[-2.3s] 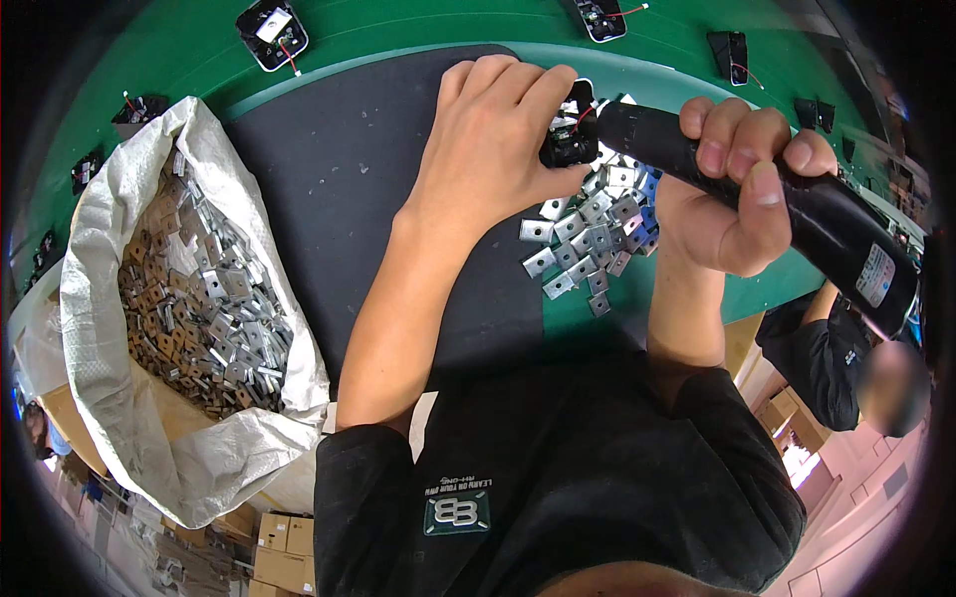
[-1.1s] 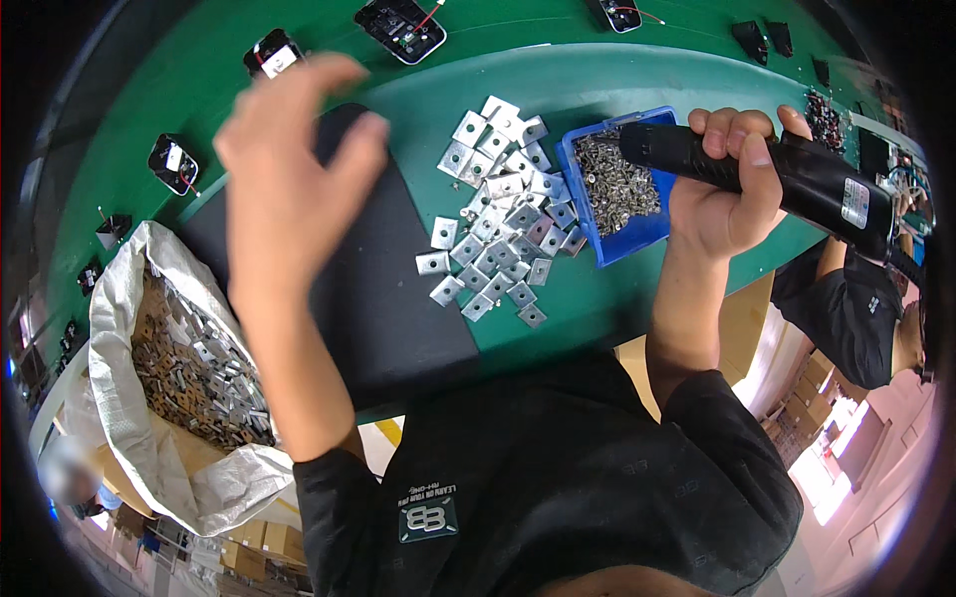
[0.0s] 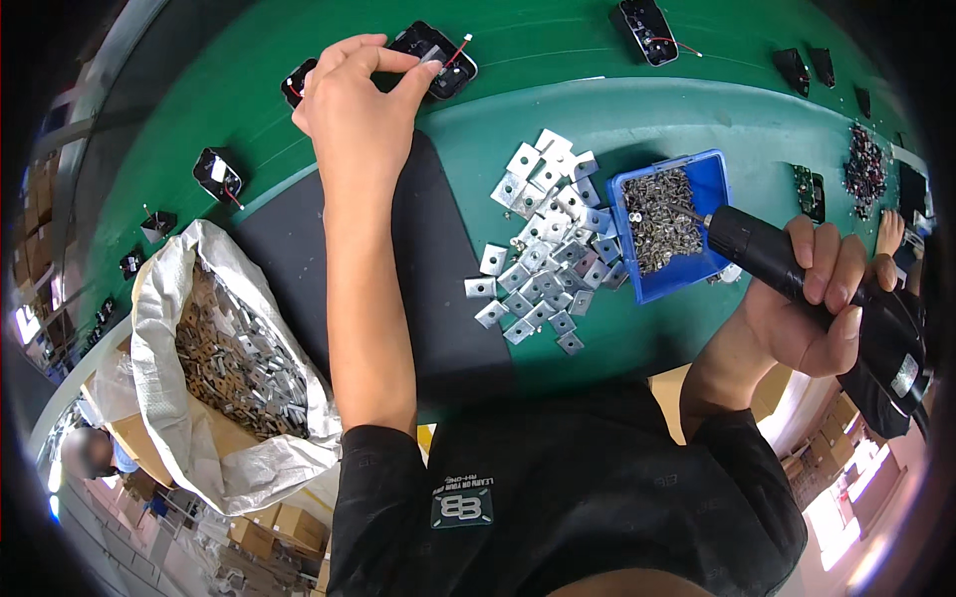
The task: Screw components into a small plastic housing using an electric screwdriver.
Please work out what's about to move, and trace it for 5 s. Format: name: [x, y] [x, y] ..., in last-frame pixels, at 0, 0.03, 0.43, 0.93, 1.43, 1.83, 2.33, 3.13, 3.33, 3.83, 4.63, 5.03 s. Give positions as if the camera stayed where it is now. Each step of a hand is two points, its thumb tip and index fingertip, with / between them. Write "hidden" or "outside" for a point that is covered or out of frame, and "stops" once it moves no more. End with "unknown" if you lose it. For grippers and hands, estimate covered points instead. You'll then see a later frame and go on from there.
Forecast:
black electric screwdriver: [814, 291] [814, 290] [816, 283] [822, 292] [825, 328] [818, 338] [796, 340] [646, 210] [645, 205] [578, 226] [806, 229] [784, 226]
black plastic housing: [435, 60] [435, 60] [433, 85] [447, 132] [459, 175] [459, 175] [459, 175] [479, 169] [482, 169] [480, 169] [418, 70] [340, 78]
square metal plate: [433, 58] [430, 58] [437, 75] [445, 118] [454, 170] [454, 170] [454, 170] [467, 164] [468, 163] [465, 164] hidden hidden
small silver screw: hidden hidden hidden hidden [666, 239] [648, 249] [620, 259] hidden hidden hidden hidden hidden
left hand: [427, 63]/[399, 62] [426, 64]/[399, 61] [420, 78]/[401, 61] [551, 211]/[554, 166] [647, 250]/[658, 232] [632, 255]/[650, 233] [612, 261]/[619, 232] [494, 206]/[464, 122] [495, 206]/[465, 122] [492, 208]/[463, 126] [428, 87]/[386, 5] [506, 198]/[482, 170]
right hand: [846, 339]/[889, 280] [846, 335]/[888, 276] [851, 311]/[887, 259] [866, 353]/[911, 296] [869, 414]/[910, 349] [856, 427]/[904, 365] [836, 435]/[892, 377] [643, 197]/[715, 73] [646, 199]/[717, 70] [539, 230]/[635, 155] [816, 227]/[858, 150] [794, 220]/[842, 156]

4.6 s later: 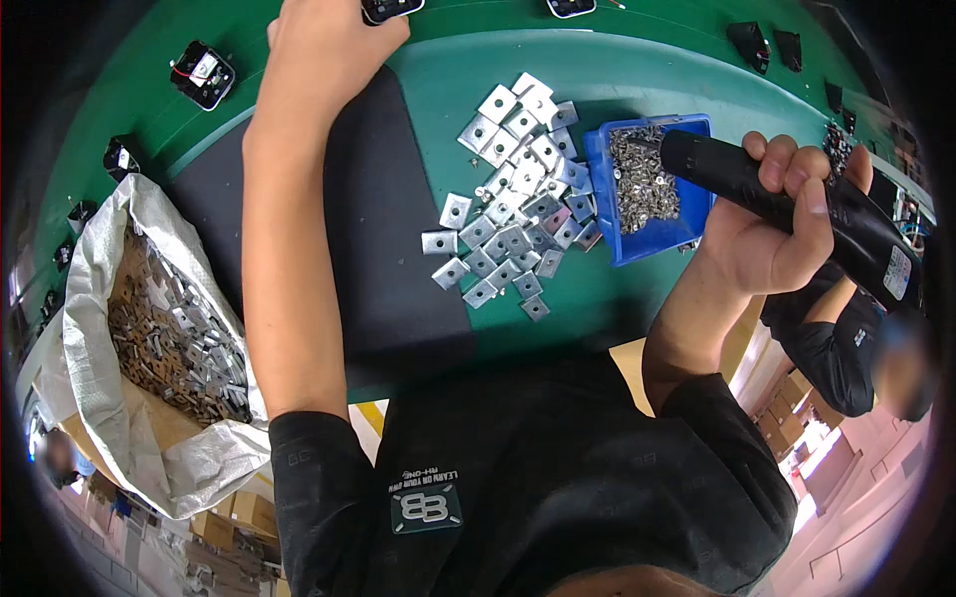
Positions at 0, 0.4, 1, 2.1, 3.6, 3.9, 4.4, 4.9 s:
black electric screwdriver: [799, 201] [779, 196] [786, 233] [815, 262] [776, 306] [738, 223] [659, 151] [660, 148]
black plastic housing: [391, 6] [305, 22] stops
black plastic housing: [571, 6] [571, 6] [571, 6] outside [463, 113] [456, 103] stops
square metal plate: hidden [478, 134] [478, 92] outside [457, 92] [452, 89] stops
small silver screw: hidden hidden hidden hidden [584, 209] [453, 125] [401, 102] hidden
left hand: [404, 16]/outside [476, 144]/[452, 111] [474, 106]/[461, 95] outside [500, 191]/[460, 60] [467, 147]/[432, 48] [468, 145]/[439, 53] [470, 144]/[443, 54]
right hand: [813, 200]/[854, 138] [791, 190]/[839, 141] [797, 231]/[855, 194] [851, 322]/[890, 278] [812, 397]/[879, 345] [759, 276]/[871, 206] [658, 161]/[799, 66] [664, 152]/[796, 65]

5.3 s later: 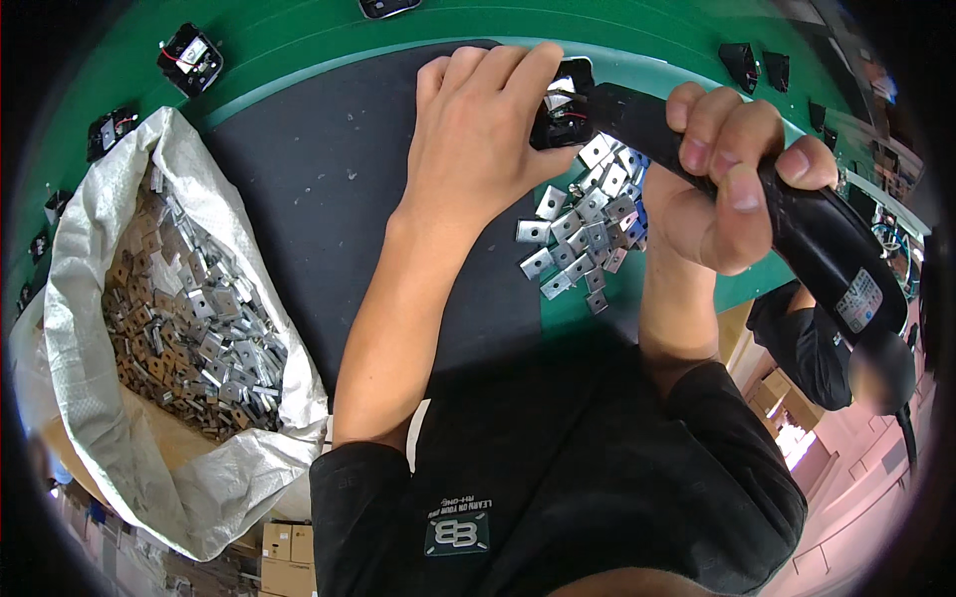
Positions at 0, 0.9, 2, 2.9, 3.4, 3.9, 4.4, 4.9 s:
black electric screwdriver: [754, 179] [785, 242] [803, 332] [812, 300] [836, 310] [838, 297] stops
black plastic housing: [563, 103] [542, 1] stops
square metal plate: [559, 94] hidden outside stops
square metal plate: hidden hidden [551, 200] [551, 200] [556, 208] [708, 40] [706, 34] [712, 46]
small silver screw: hidden hidden [654, 260] [716, 233] [761, 227] [769, 212] [763, 204] [764, 201]
left hand: [555, 144]/[556, 54] [562, 175]/[576, 120] [645, 266]/[655, 243] [532, 213]/[526, 190] [532, 221]/[529, 203] [693, 44]/[673, 31] [702, 36]/[686, 23] [705, 49]/[690, 35]
right hand: [731, 182]/[814, 159] [805, 274]/[862, 200] [827, 415]/[866, 376] [844, 368]/[870, 335] [836, 370]/[869, 349] [833, 345]/[869, 332] stops

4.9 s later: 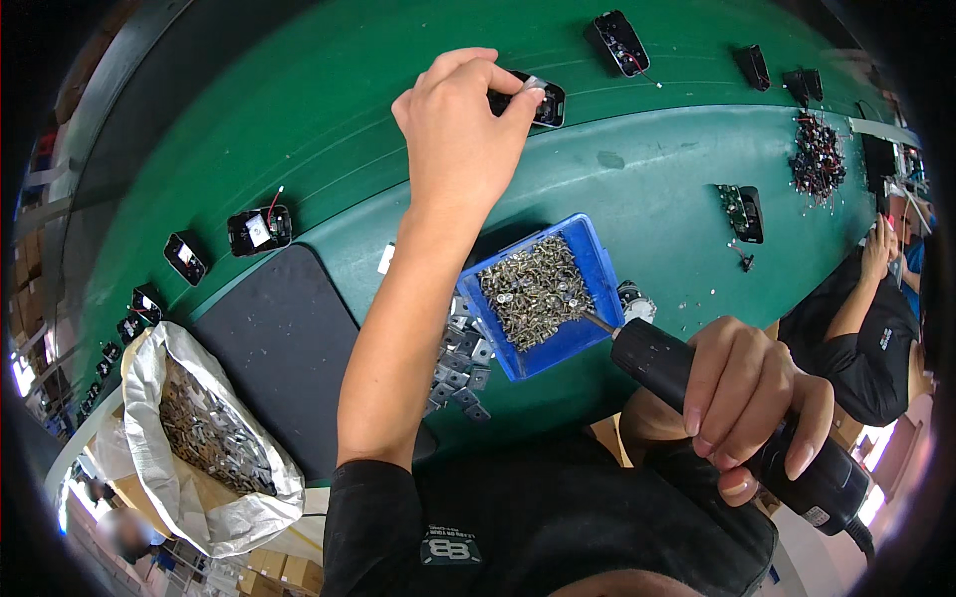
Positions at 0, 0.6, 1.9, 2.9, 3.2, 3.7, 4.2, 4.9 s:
black electric screwdriver: [738, 406] [735, 405] [730, 407] [645, 442] [475, 453] [355, 408] [332, 427] [692, 385]
black plastic housing: [530, 100] [530, 100] [486, 108] [348, 296] [364, 290] [363, 300] [354, 305] [329, 299]
square metal plate: [532, 87] [523, 103] [484, 108] [343, 290] [362, 279] [358, 291] [349, 296] [324, 290]
small silver screw: [577, 306] [576, 306] [567, 310] [479, 358] [346, 347] [286, 335] hidden hidden
left hand: [528, 94]/[507, 87] [512, 111]/[499, 105] [478, 110]/[460, 105] [380, 333]/[305, 246] [391, 321]/[338, 255] [395, 328]/[345, 266] [392, 327]/[344, 267] [373, 312]/[313, 245]
right hand: [710, 485]/[795, 472] [707, 484]/[792, 471] [701, 482]/[789, 464] [648, 548]/[737, 516] [497, 538]/[554, 524] [360, 453]/[363, 406] [333, 437]/[339, 446] [690, 383]/[782, 341]

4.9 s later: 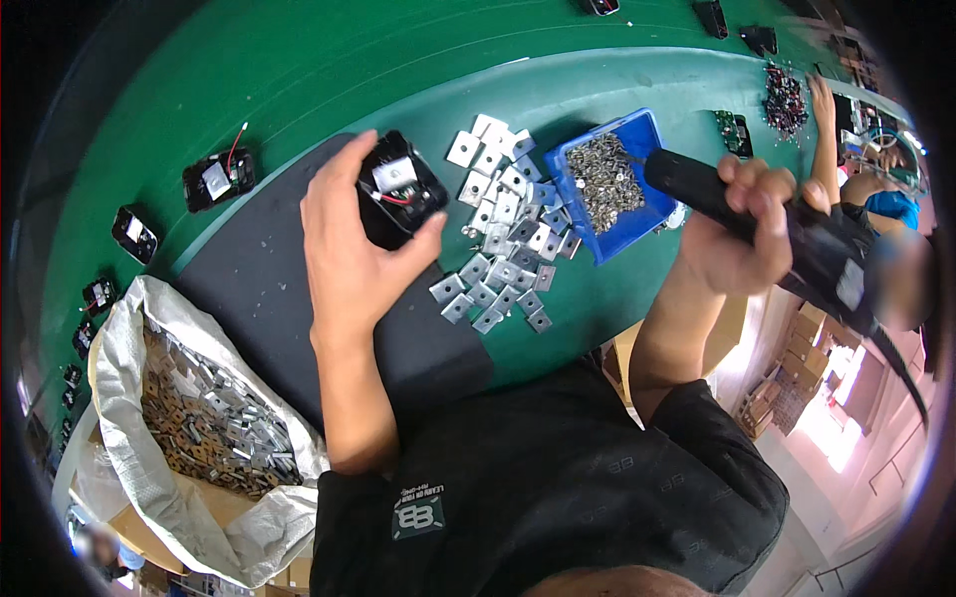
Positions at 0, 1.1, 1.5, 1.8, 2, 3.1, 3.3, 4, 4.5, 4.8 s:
black electric screwdriver: [769, 224] [791, 277] [784, 273] [786, 270] [788, 264] [777, 264] [776, 256] [797, 252] [801, 241] [798, 231]
black plastic housing: [399, 187] [308, 93] stops
square metal plate: [394, 175] [307, 86] stops
square metal plate: hidden hidden hidden hidden hidden hidden hidden [467, 153] outside outside
small silver screw: hidden [630, 185] [627, 190] [629, 196] [630, 199] [626, 211] [633, 207] [675, 180] [681, 173] [678, 164]
left hand: [428, 214]/[374, 129] [613, 207]/[630, 173] [602, 197]/[640, 171] [604, 199]/[637, 174] [608, 201]/[635, 184] [613, 226]/[632, 200] [620, 223]/[643, 187] [450, 164]/[432, 154] outside [499, 1]/outside
right hand: [771, 219]/[818, 186] [836, 340]/[864, 306] [824, 331]/[855, 296] [822, 328]/[856, 285] [817, 316]/[854, 270] [812, 323]/[848, 272] [808, 312]/[844, 261] [811, 300]/[846, 255] [812, 291]/[847, 247] [811, 286]/[846, 239]

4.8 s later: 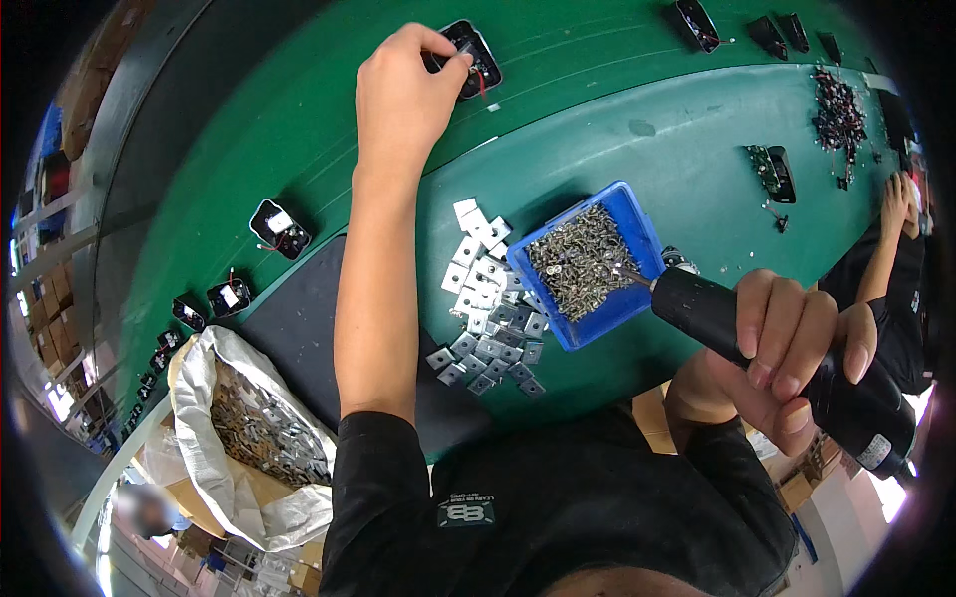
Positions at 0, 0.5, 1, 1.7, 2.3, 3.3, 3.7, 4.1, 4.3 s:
black electric screwdriver: [781, 352] [773, 372] [772, 414] [755, 413] [719, 437] [737, 281] [759, 305] [771, 425] [782, 408]
black plastic housing: [466, 60] [438, 65] [511, 214] [537, 264] [559, 308] [325, 167] stops
square metal plate: [466, 51] [438, 55] [504, 196] [531, 248] [554, 297] [321, 160] stops
square metal plate: hidden hidden hidden hidden hidden [472, 224] [482, 224] [461, 220] [527, 146]
small silver screw: [617, 267] [598, 290] [582, 313] [559, 291] hidden hidden hidden hidden hidden
left hand: [469, 65]/[441, 47] [468, 79]/[424, 14] [537, 237]/[503, 136] unknown
right hand: [777, 430]/[852, 370] [769, 442]/[847, 382] [785, 520]/[866, 469] [776, 522]/[853, 482] [721, 540]/[780, 536] [710, 279]/[777, 202] [772, 323]/[842, 250] [769, 509]/[851, 466] [762, 476]/[850, 440]

